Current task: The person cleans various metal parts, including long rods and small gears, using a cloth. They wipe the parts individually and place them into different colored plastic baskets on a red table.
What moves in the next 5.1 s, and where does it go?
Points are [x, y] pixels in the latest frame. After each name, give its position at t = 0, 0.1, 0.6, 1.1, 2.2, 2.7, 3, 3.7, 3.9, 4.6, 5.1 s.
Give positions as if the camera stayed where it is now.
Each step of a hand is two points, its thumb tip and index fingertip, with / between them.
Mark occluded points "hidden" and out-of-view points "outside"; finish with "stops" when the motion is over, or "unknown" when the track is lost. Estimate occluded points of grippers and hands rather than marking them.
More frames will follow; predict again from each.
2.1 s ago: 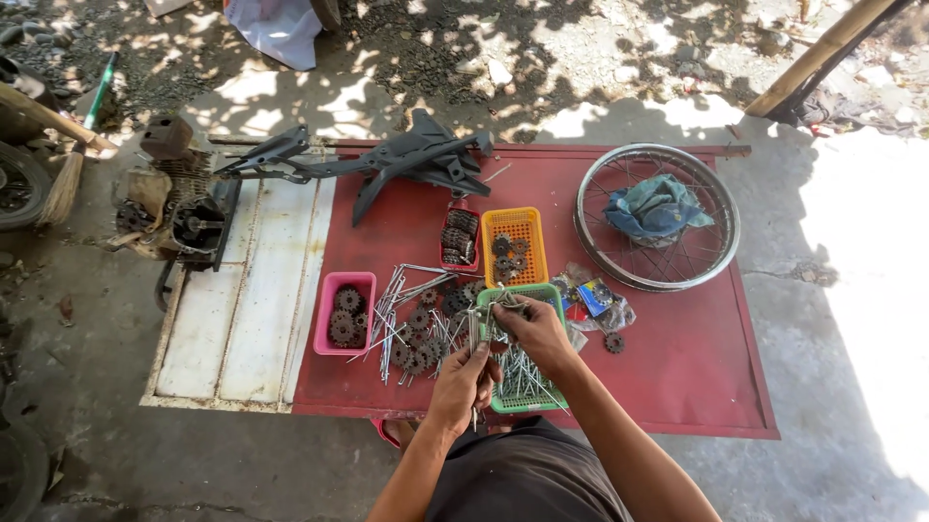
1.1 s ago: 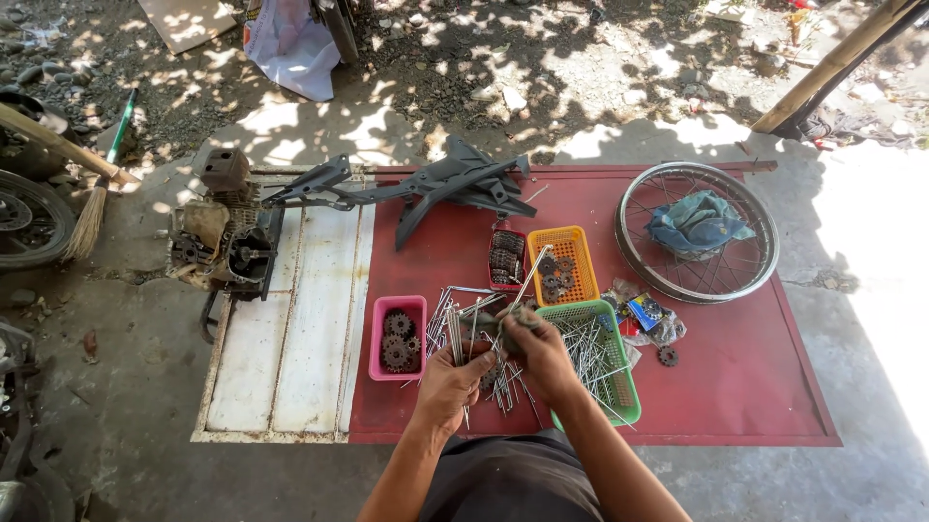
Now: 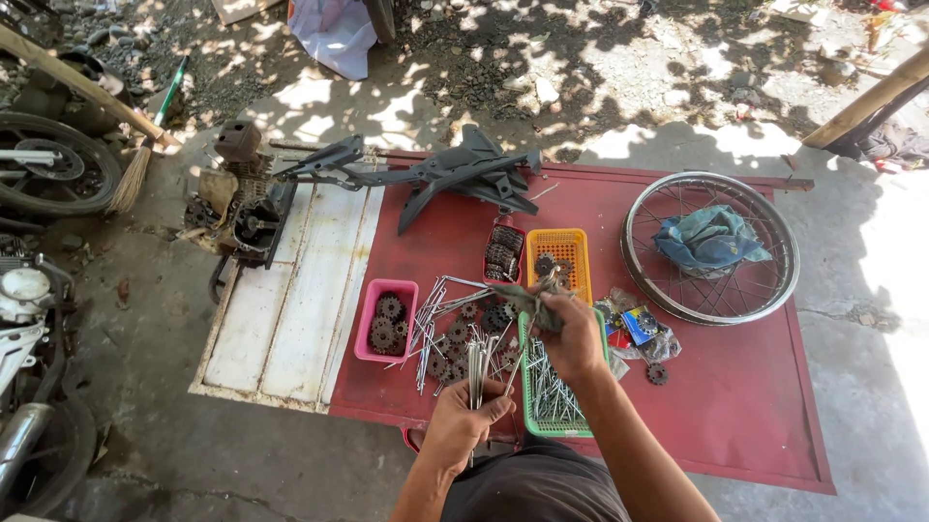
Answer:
olive green rag: [534, 303] [512, 311] [434, 317] [488, 269] [474, 308] [454, 277] [449, 321] [519, 317] [465, 347] [391, 335] [421, 361]
bunch of metal spokes: [476, 380] [460, 370] [397, 320] [443, 344] [444, 336] [397, 329] [415, 321] [454, 363] [426, 350] [367, 323] [410, 361]
single metal spoke: [530, 328] [516, 316] [464, 272] [490, 295] [498, 272] [460, 285] [484, 269] [521, 314] [498, 301] [436, 284] [450, 303]
left hand: [507, 405]/[504, 396] [495, 396]/[490, 386] [434, 342]/[437, 324] [459, 360]/[468, 366] [473, 360]/[482, 349] [427, 349]/[424, 353] [445, 338]/[456, 323] [495, 389]/[489, 385] [461, 368]/[461, 361] [402, 345]/[403, 339] [448, 385]/[444, 374]
right hand: [548, 296]/[532, 293] [527, 306]/[512, 301] [434, 320]/[422, 313] [509, 257]/[495, 255] [463, 288]/[464, 311] [454, 252]/[443, 276] [441, 295]/[436, 317] [508, 298]/[504, 314] [451, 324]/[448, 345] [397, 307]/[382, 326] [448, 391]/[423, 359]

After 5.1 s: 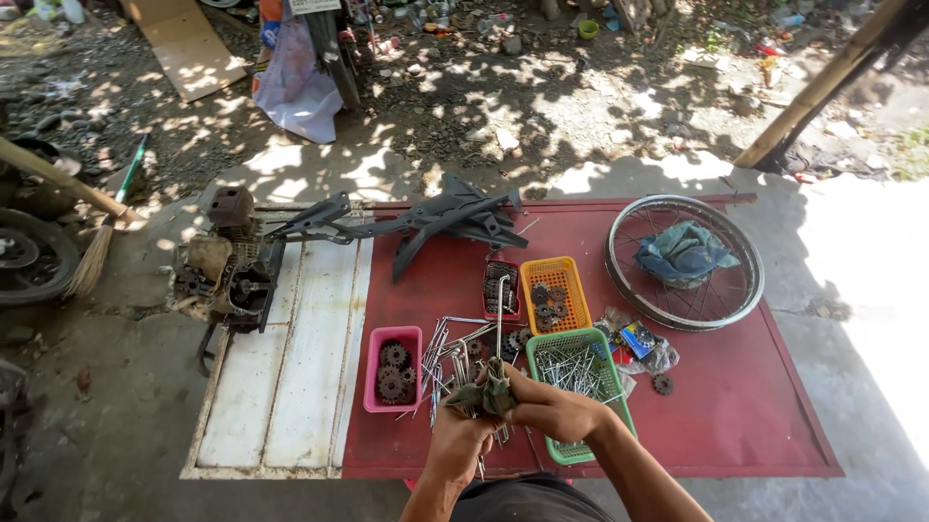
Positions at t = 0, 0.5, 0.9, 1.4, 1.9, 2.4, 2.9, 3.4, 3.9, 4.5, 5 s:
olive green rag: [483, 393] [586, 407] [581, 358] [476, 367] [516, 320] [528, 386] [551, 339] [476, 345] [526, 300] [628, 335] [668, 394]
bunch of metal spokes: [464, 397] [555, 424] [540, 437] [443, 378] [461, 377] [502, 399] [527, 412] [445, 356] [474, 382] [566, 399] [631, 421]
single metal spoke: [499, 334] [601, 340] [586, 379] [512, 315] [521, 333] [548, 325] [559, 347] [509, 292] [520, 341] [641, 351] hidden
left hand: [506, 416]/[500, 406] [592, 433]/[595, 435] [575, 454]/[578, 454] [490, 401]/[488, 377] [491, 404]/[493, 403] [554, 405]/[550, 386] [554, 430]/[568, 434] [494, 373]/[493, 355] [497, 408]/[506, 412] [600, 421]/[598, 420] [659, 423]/[661, 438]
right hand: [516, 419]/[485, 391] [600, 420]/[586, 411] [595, 368]/[579, 359] [489, 385]/[469, 363] [528, 337]/[512, 311] [541, 400]/[524, 387] [569, 338]/[562, 344] [490, 343]/[466, 352] [541, 299]/[525, 304] [644, 337]/[628, 338] [664, 396]/[662, 407]

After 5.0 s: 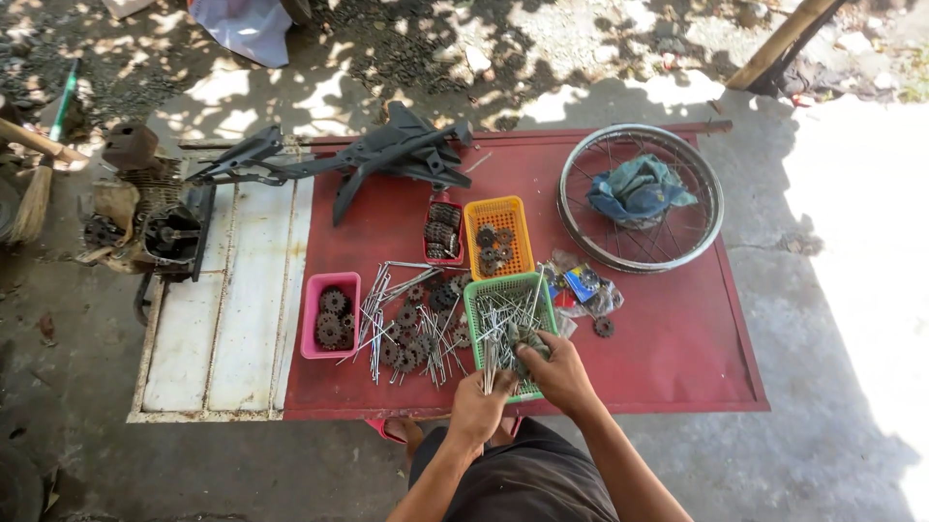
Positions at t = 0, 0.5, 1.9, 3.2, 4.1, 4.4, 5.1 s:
olive green rag: [525, 347] [532, 325] [329, 327] [331, 299] [391, 286] [354, 339] [346, 290]
bunch of metal spokes: [489, 371] [484, 354] [290, 335] [285, 338] [366, 353] [331, 338] [299, 336]
single metal spoke: hidden hidden [350, 296] [334, 299] [396, 310] [371, 288] [349, 297]
left hand: [514, 375]/[517, 388] [492, 347]/[512, 354] [327, 348]/[330, 325] [318, 361]/[319, 359] [386, 375]/[398, 374] [364, 358]/[368, 341] [325, 365]/[319, 371]
right hand: [521, 349]/[519, 359] [538, 319]/[530, 330] [333, 335]/[333, 312] [336, 306]/[324, 314] [402, 287]/[385, 284] [356, 344]/[342, 330] [356, 292]/[346, 286]

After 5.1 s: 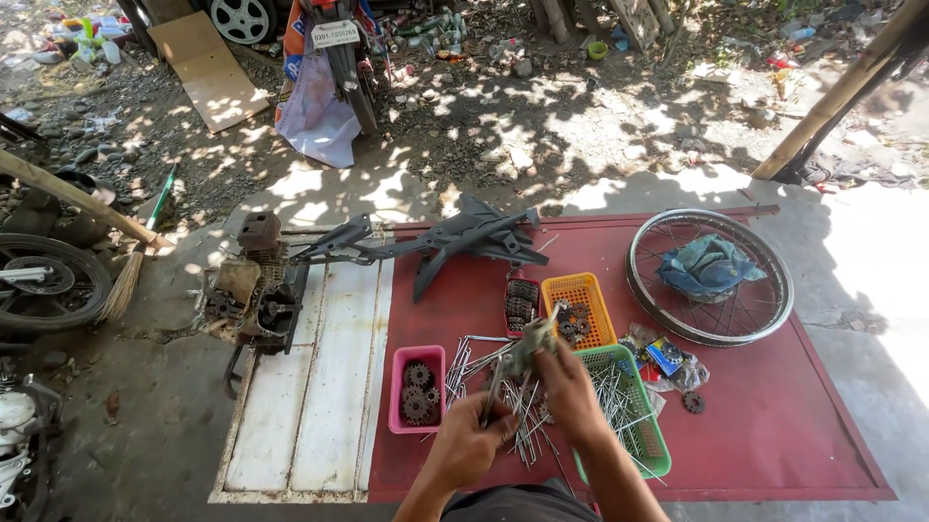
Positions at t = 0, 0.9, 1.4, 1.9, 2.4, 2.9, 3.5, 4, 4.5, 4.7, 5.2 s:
olive green rag: [525, 349] [587, 343] [510, 384] [545, 345] [574, 360] [533, 413] [520, 362] [555, 375] [565, 385] [562, 404] [623, 390]
bunch of metal spokes: [491, 394] [565, 405] [490, 378] [501, 401] [552, 410] [505, 410] [496, 407] [538, 405] [540, 419] [534, 413] [546, 412]
single metal spoke: [534, 355] [591, 362] [532, 342] [544, 375] [585, 367] [553, 368] [534, 372] [574, 359] [576, 376] [573, 370] [626, 389]
left hand: [519, 424]/[516, 429] [587, 439]/[597, 442] [526, 408]/[527, 392] [531, 432]/[532, 432] [583, 434]/[585, 439] [548, 436]/[541, 414] [522, 435]/[521, 439] [568, 427]/[566, 435] [589, 443]/[578, 445] [580, 440]/[578, 425] [569, 436]/[576, 436]
right hand: [541, 350]/[520, 346] [596, 345]/[579, 351] [511, 384]/[500, 385] [555, 349]/[534, 355] [590, 359]/[563, 350] [539, 419]/[521, 417] [530, 371]/[516, 367] [568, 384]/[550, 381] [574, 396]/[551, 386] [563, 412]/[546, 410] [623, 401]/[609, 391]

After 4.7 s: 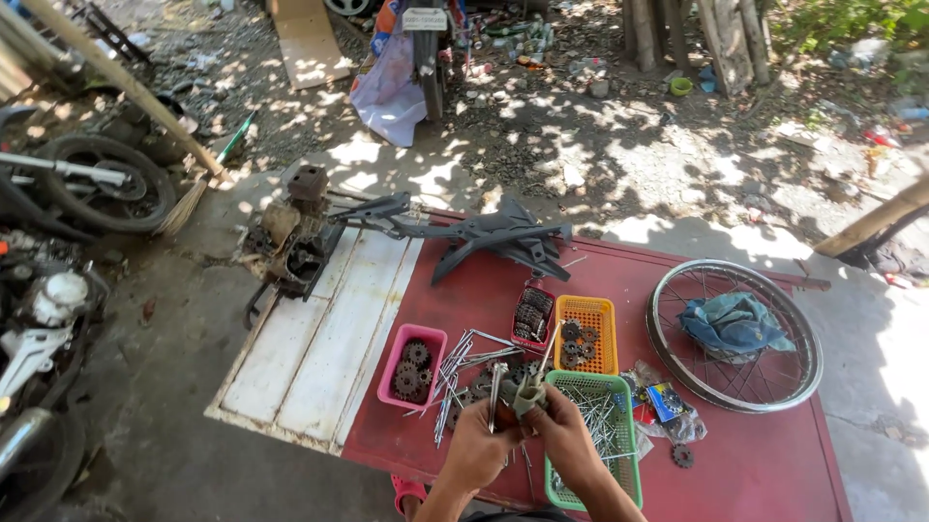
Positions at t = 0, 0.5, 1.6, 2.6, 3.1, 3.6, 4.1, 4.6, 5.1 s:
olive green rag: [523, 397] [589, 402] [531, 345] [486, 255] [484, 285] [485, 242] [442, 248] [503, 269] [536, 341]
bunch of metal spokes: [493, 397] [509, 403] [518, 371] [462, 270] [460, 305] [432, 299] [405, 258] [462, 303] [499, 392]
single metal spoke: [541, 368] [592, 402] [540, 350] [498, 250] [502, 266] [470, 282] [457, 236] [507, 276] [538, 357]
left hand: [530, 434]/[532, 420] [524, 432]/[531, 434] [534, 372]/[546, 385] [471, 290]/[482, 292] [486, 320]/[487, 318] [456, 325]/[456, 325] [430, 286]/[436, 272] [484, 325]/[488, 332] [524, 407]/[526, 418]
right hand: [521, 404]/[506, 400] [584, 413]/[575, 401] [545, 354]/[531, 344] [480, 266]/[473, 261] [491, 298]/[477, 296] [490, 251]/[477, 244] [444, 262]/[438, 245] [509, 279]/[499, 271] [539, 350]/[529, 344]

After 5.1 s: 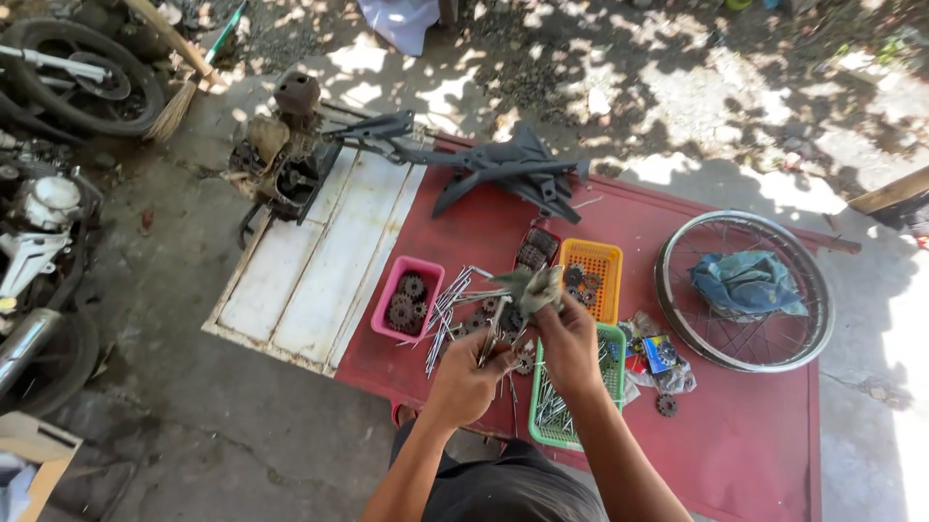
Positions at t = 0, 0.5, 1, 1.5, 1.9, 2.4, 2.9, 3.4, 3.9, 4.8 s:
olive green rag: [533, 290] [488, 294] [486, 301] [510, 290] [533, 311] [502, 316] [465, 295] [568, 358] [638, 378] [439, 368]
bunch of metal spokes: [489, 341] [465, 304] [434, 304] [446, 317] [507, 331] [472, 320] [431, 308] [530, 347] [569, 344] [398, 275]
single metal spoke: [533, 307] [509, 278] [489, 309] [497, 315] [553, 298] [525, 297] [487, 293] [584, 336] hidden hidden
left hand: [513, 357]/[514, 368] [486, 329]/[490, 318] [448, 337]/[447, 333] [468, 353]/[462, 348] [525, 354]/[536, 359] [506, 344]/[510, 325] [458, 328]/[468, 310] [555, 369]/[552, 375] [577, 343]/[595, 354] [389, 246]/[397, 259]
right hand: [535, 300]/[525, 293] [490, 312]/[481, 304] [479, 312]/[473, 306] [520, 301]/[507, 295] [544, 317]/[527, 308] [505, 322]/[494, 318] [473, 311]/[472, 299] [563, 345]/[557, 362] [637, 370]/[629, 381] [425, 373]/[436, 382]

